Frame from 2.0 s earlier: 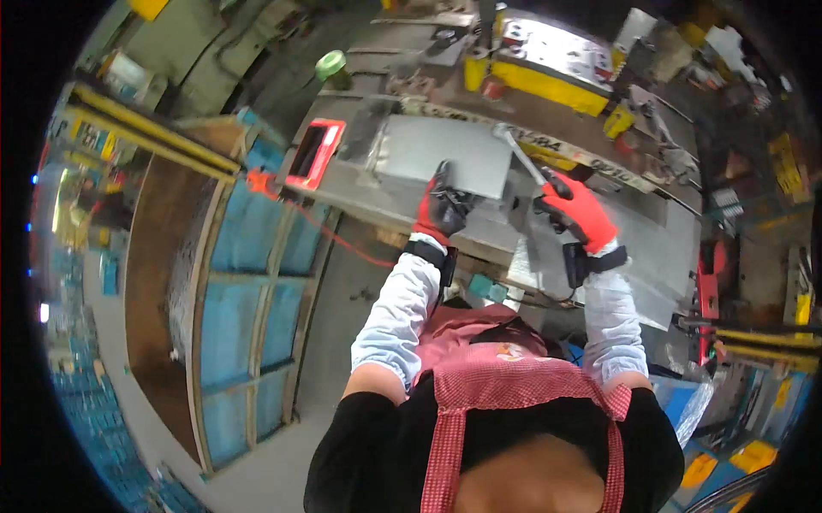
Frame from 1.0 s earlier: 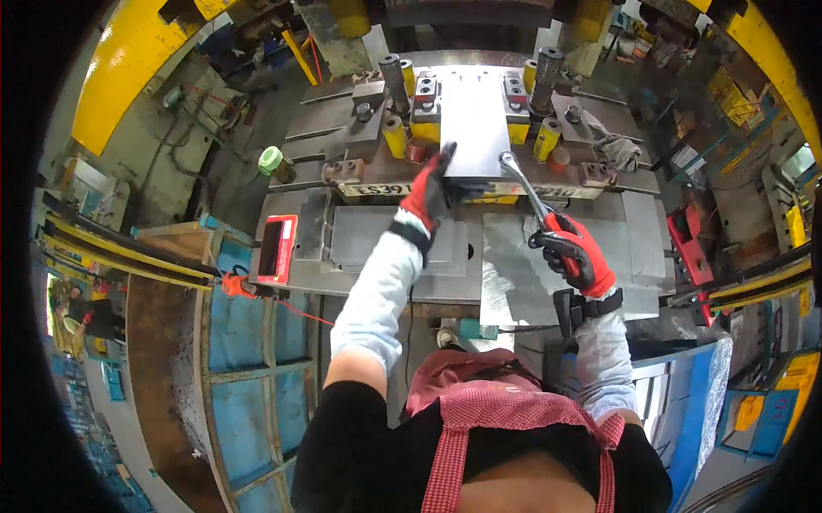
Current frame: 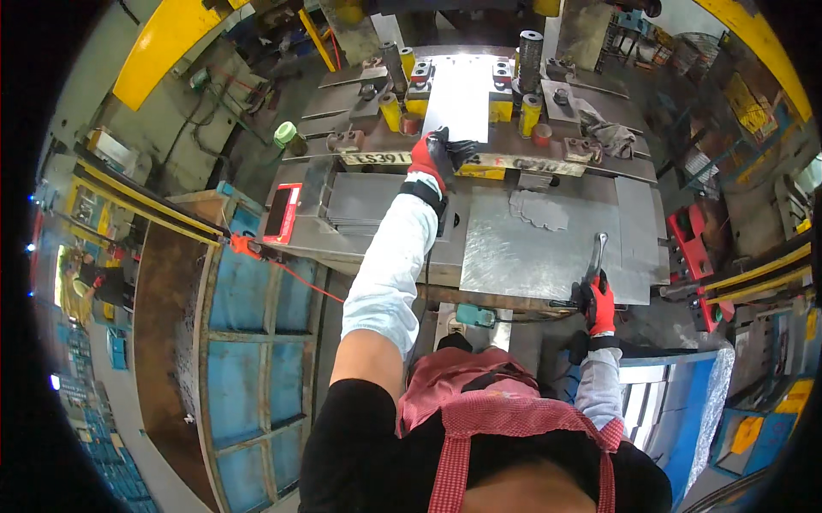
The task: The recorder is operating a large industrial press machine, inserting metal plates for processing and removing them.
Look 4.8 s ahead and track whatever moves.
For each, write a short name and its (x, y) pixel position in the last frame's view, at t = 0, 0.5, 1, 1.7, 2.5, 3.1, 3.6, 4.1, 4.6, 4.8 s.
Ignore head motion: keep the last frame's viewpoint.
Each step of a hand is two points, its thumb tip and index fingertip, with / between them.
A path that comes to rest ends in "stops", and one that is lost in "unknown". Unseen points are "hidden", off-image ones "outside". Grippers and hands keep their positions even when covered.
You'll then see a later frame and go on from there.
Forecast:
metal pickup tool with red handle: (598, 260) (598, 261) (598, 261) (540, 155) (563, 243) (589, 252) stops
rectangular steel sheet: (459, 100) (457, 99) (457, 123) (452, 100) (462, 100) (461, 83) stops
left hand: (442, 128)/(453, 125) (444, 127)/(456, 127) (442, 128)/(455, 125) (444, 129)/(456, 128) (445, 130)/(465, 137) (429, 149)/(438, 150) (417, 270)/(414, 247) stops
right hand: (587, 283)/(589, 276) (588, 283)/(591, 274) (587, 282)/(590, 274) (545, 194)/(551, 171) (565, 262)/(564, 253) (580, 273)/(579, 274) stops

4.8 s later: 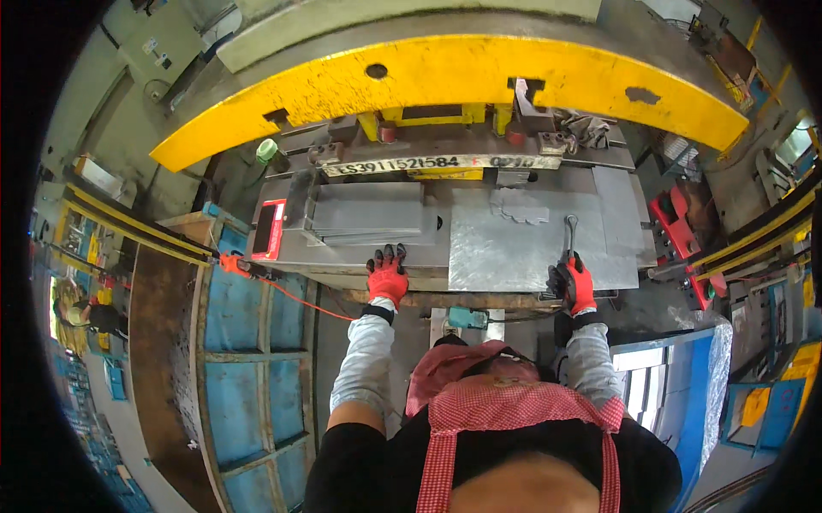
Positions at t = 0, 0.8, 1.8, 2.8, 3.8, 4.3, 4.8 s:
metal pickup tool with red handle: (570, 244) (514, 138) (558, 225) (461, 105) (585, 252) stops
rectangular steel sheet: (433, 89) (433, 89) (390, 113) (429, 105) (433, 104) (433, 103) (429, 131)
left hand: (403, 273)/(401, 252) (424, 217)/(422, 210) (373, 140)/(373, 130) (410, 145)/(438, 144) (410, 135)/(427, 133) (408, 134)/(420, 133) (410, 135)/(432, 135)
right hand: (563, 263)/(566, 263) (519, 171)/(519, 155) (555, 254)/(557, 238) (467, 121)/(459, 122) (578, 272)/(581, 266) (577, 271)/(580, 261) (578, 272)/(587, 258)

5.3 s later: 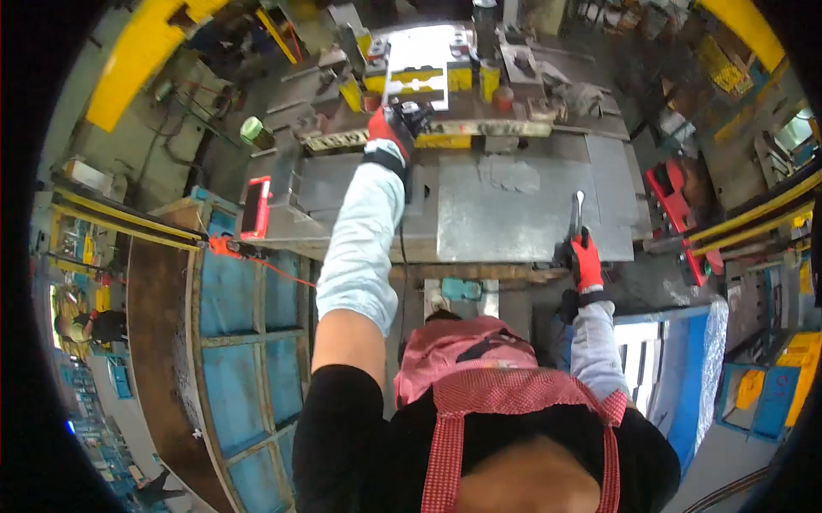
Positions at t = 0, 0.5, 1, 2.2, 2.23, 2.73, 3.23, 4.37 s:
metal pickup tool with red handle: (579, 221) (524, 132) (457, 65) (561, 179) (557, 174) hidden hidden (560, 191)
rectangular steel sheet: (417, 69) (412, 72) (403, 81) (203, 344) (184, 346) hidden hidden hidden
small stamped metal blank: hidden hidden (430, 24) (496, 171) (496, 171) (496, 171) hidden (492, 175)
left hand: (388, 99)/(403, 98) (393, 104)/(414, 104) (381, 116)/(399, 115) (205, 370)/(204, 360) (188, 370)/(186, 359) (275, 245)/(275, 242) (341, 264)/(343, 256) (490, 200)/(492, 186)
right hand: (572, 242)/(577, 229) (521, 164)/(530, 141) (458, 89)/(455, 78) (547, 178)/(543, 179) (545, 176)/(541, 177) (495, 175)/(496, 171) (519, 187)/(517, 180) (546, 204)/(539, 199)

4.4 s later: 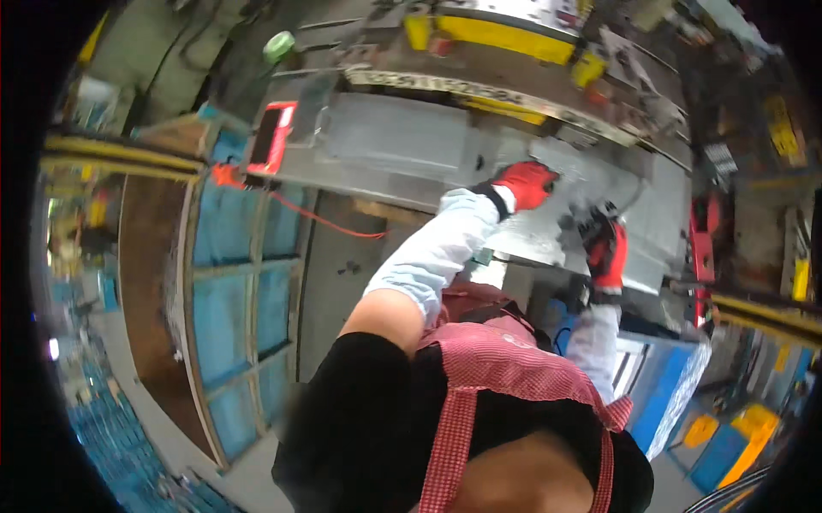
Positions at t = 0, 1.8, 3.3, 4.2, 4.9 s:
metal pickup tool with red handle: (623, 210) (558, 112) (607, 195) (613, 227) (612, 227)
rectangular steel sheet: (397, 130) (512, 24) (513, 27) (511, 24) (503, 38)
left hand: (549, 191)/(554, 176) (482, 37)/(487, 38) (483, 54)/(501, 56) (487, 53)/(501, 52) (477, 53)/(500, 53)
right hand: (605, 219)/(598, 209) (565, 160)/(561, 155) (599, 221)/(596, 208) (597, 254)/(600, 249) (595, 254)/(600, 245)

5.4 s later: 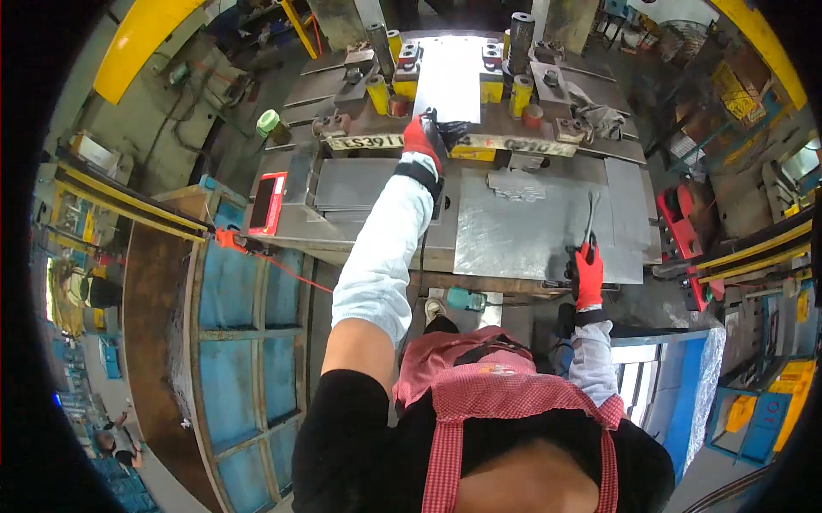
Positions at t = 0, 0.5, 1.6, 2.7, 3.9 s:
metal pickup tool with red handle: (591, 223) (481, 71) (577, 230) (578, 230) (574, 205)
left hand: (424, 109)/(437, 105) (431, 109)/(461, 119) (422, 95)/(442, 98) (410, 256)/(409, 235) (414, 258)/(408, 235)
right hand: (573, 249)/(585, 232) (482, 72)/(477, 70) (565, 251)/(564, 252) (573, 252)/(571, 240) (564, 235)/(568, 214)

